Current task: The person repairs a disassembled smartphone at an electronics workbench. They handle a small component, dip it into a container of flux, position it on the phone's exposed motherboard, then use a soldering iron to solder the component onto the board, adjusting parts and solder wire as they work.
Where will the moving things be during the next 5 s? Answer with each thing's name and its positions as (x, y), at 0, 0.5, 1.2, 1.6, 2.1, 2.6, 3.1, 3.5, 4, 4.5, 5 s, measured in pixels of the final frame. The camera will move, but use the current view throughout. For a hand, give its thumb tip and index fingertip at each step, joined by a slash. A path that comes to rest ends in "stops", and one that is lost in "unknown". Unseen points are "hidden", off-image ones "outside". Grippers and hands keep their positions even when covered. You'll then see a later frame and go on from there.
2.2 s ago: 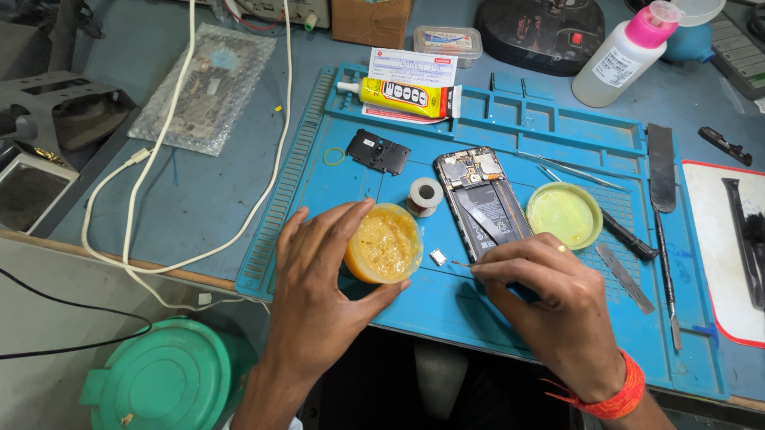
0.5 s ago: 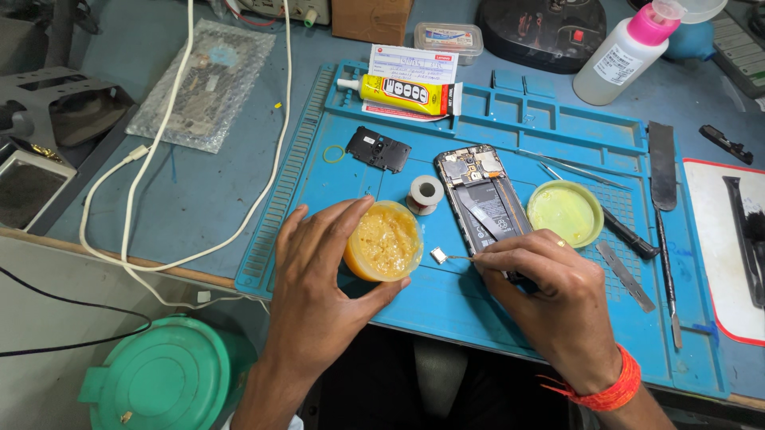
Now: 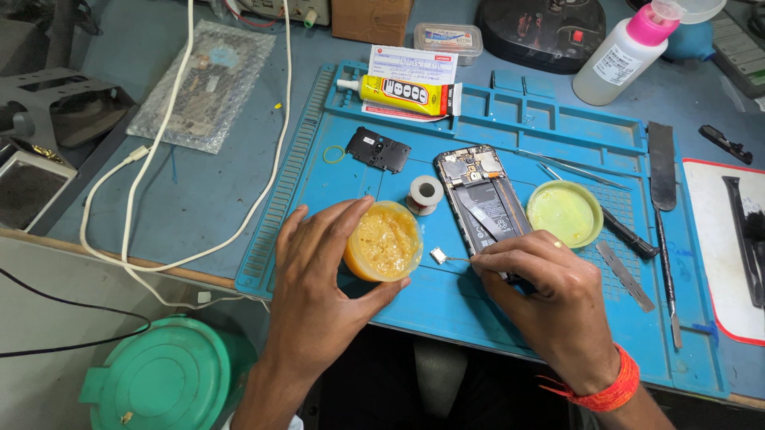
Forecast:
round tub of orange flux: (384, 241) (390, 248) (318, 198) (239, 140) stops
thin flux applicator stick: (459, 259) (414, 247) hidden hidden hidden hidden hidden hidden hidden hidden hidden
dark soldering iron: hidden hidden outside outside outside (15, 86) (220, 96) (217, 106) (198, 124) (194, 129) (194, 104)
left hand: (403, 283)/(366, 197) (405, 290)/(380, 205) (345, 244)/(288, 162) (268, 176)/(184, 110) (72, 222)/outside (94, 209)/outside (104, 203)/outside (104, 207)/outside (99, 211)/(5, 188) (107, 208)/(50, 187) (104, 208)/(63, 192)
right hand: (482, 275)/(482, 261) (443, 260)/(439, 244) (443, 258)/(445, 217) (392, 268)/(388, 231) outside outside (105, 105)/(109, 107) (120, 123)/(132, 125) (93, 159)/(105, 146) (89, 162)/(110, 157) (89, 121)/(131, 147)

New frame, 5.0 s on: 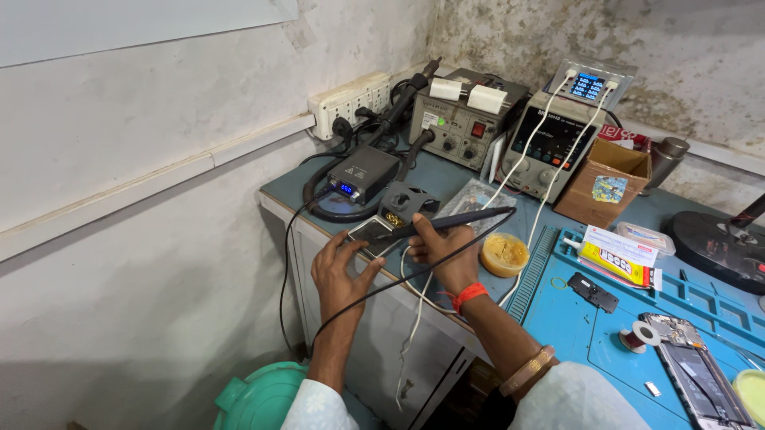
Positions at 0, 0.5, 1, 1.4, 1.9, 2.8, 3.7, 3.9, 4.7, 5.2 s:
dark soldering iron: (442, 222) (447, 222) (435, 251) (433, 251) (438, 234) (430, 254) (448, 233) (441, 238) (441, 236) (451, 233)
right hand: (418, 216)/(416, 235) (421, 216)/(418, 226) (409, 254)/(408, 239) (412, 254)/(410, 239) (416, 228)/(413, 239) (408, 259)/(406, 242) (421, 228)/(420, 239) (414, 239)/(414, 231) (416, 230)/(414, 239) (424, 227)/(423, 236)

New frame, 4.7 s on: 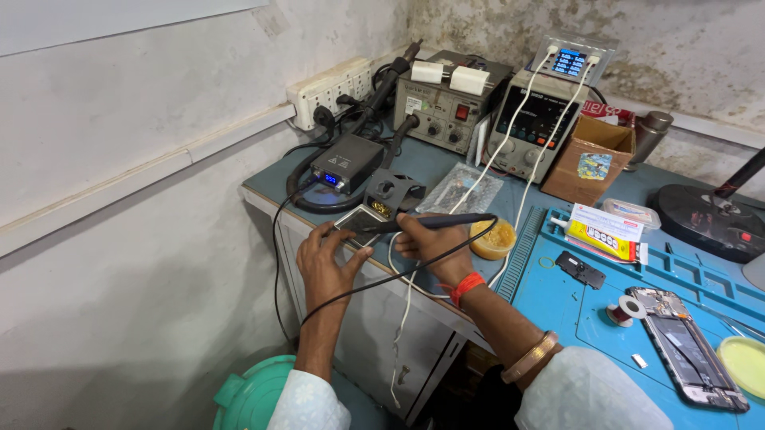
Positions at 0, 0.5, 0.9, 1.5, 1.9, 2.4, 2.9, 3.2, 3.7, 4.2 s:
dark soldering iron: (428, 222) (438, 218) (413, 248) (450, 234) (561, 287) (648, 353) outside outside outside outside
left hand: (373, 254)/(353, 237) (374, 254)/(352, 238) (372, 254)/(352, 237) (371, 254)/(352, 236) (400, 269)/(370, 249) outside outside (624, 382)/(623, 371) (711, 324)/(716, 309) (688, 270)/(694, 252)
right hand: (400, 217)/(400, 226) (408, 213)/(408, 223) (390, 249)/(391, 228) (423, 232)/(420, 223) (570, 276)/(549, 285) (676, 351)/(630, 340) outside outside outside outside

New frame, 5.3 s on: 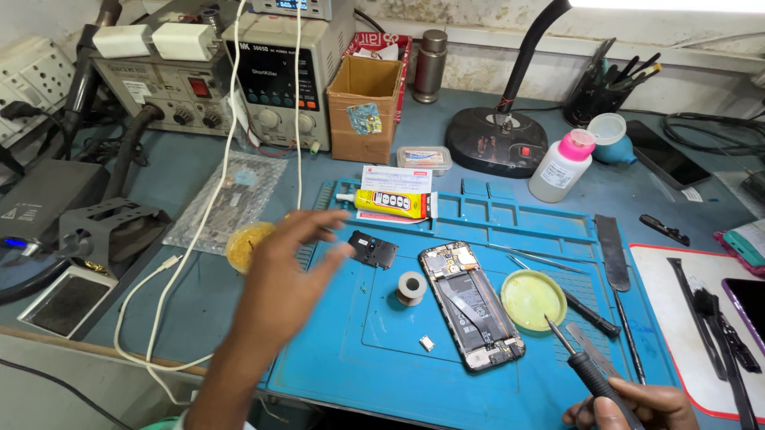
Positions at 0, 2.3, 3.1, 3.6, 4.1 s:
dark soldering iron: (598, 385) (434, 296) (494, 357) (538, 371) (524, 375)
purple solder wire spool: hidden outside (320, 329) (365, 323) (364, 328)
left hand: (352, 259)/(350, 219) outside (337, 340)/(328, 310) (383, 338)/(370, 295) (386, 346)/(373, 302)
right hand: (607, 394)/(622, 381) (446, 301)/(451, 284) (489, 343)/(482, 337) (534, 360)/(522, 354) (519, 366)/(511, 356)

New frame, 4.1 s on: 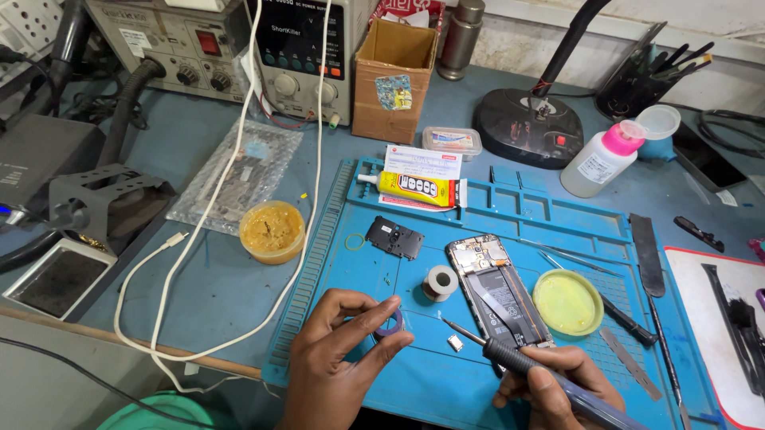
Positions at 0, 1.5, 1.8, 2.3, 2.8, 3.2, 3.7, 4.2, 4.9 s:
dark soldering iron: (544, 375) (585, 377) (587, 378) (572, 365) (503, 345) (517, 349) (515, 346) (508, 333) (513, 346)
purple solder wire spool: (387, 322) (375, 313) (365, 310) (357, 313) (345, 292) (344, 285) stops
left hand: (409, 343)/(398, 296) (395, 329)/(380, 287) (383, 326)/(367, 283) (377, 332)/(364, 294) (365, 305)/(353, 274) (362, 296)/(352, 267) (363, 293)/(349, 261) (362, 290)/(351, 260) (363, 298)/(347, 244)
right hand: (540, 367)/(529, 355) (598, 368)/(559, 367) (598, 368)/(561, 367) (563, 352)/(547, 336) (470, 332)/(479, 300) (476, 332)/(482, 298) (474, 327)/(479, 295) (474, 316)/(478, 286) (471, 326)/(476, 295)

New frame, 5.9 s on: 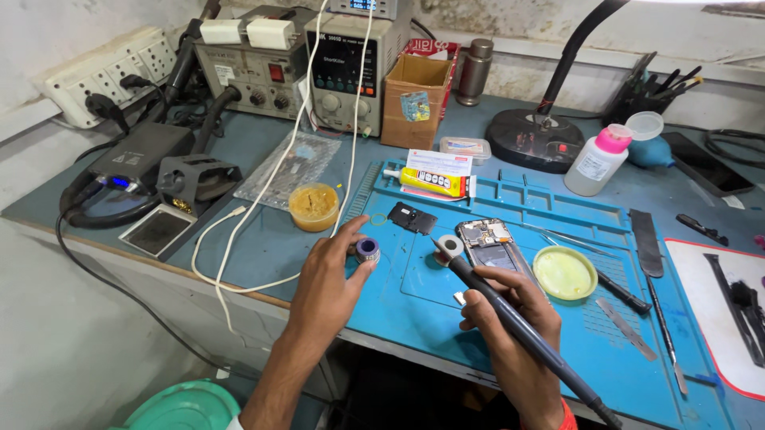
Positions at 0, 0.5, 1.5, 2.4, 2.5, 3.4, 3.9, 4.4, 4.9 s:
dark soldering iron: (509, 318) (511, 322) (516, 324) (511, 313) (510, 313) (578, 347) (590, 352) (581, 372) (579, 379)
left hand: (373, 265)/(364, 215) (372, 266)/(369, 228) (370, 264)/(367, 230) (376, 260)/(365, 225) (377, 259)/(365, 226) (366, 256)/(361, 231) (435, 304)/(429, 284) (459, 307)/(448, 291) (463, 308)/(453, 300)
right hand: (470, 296)/(475, 270) (465, 297)/(470, 272) (472, 297)/(478, 271) (473, 295)/(480, 271) (474, 295)/(480, 271) (543, 301)/(543, 300) (545, 307)/(543, 301) (535, 340)/(535, 334) (536, 354)/(539, 343)

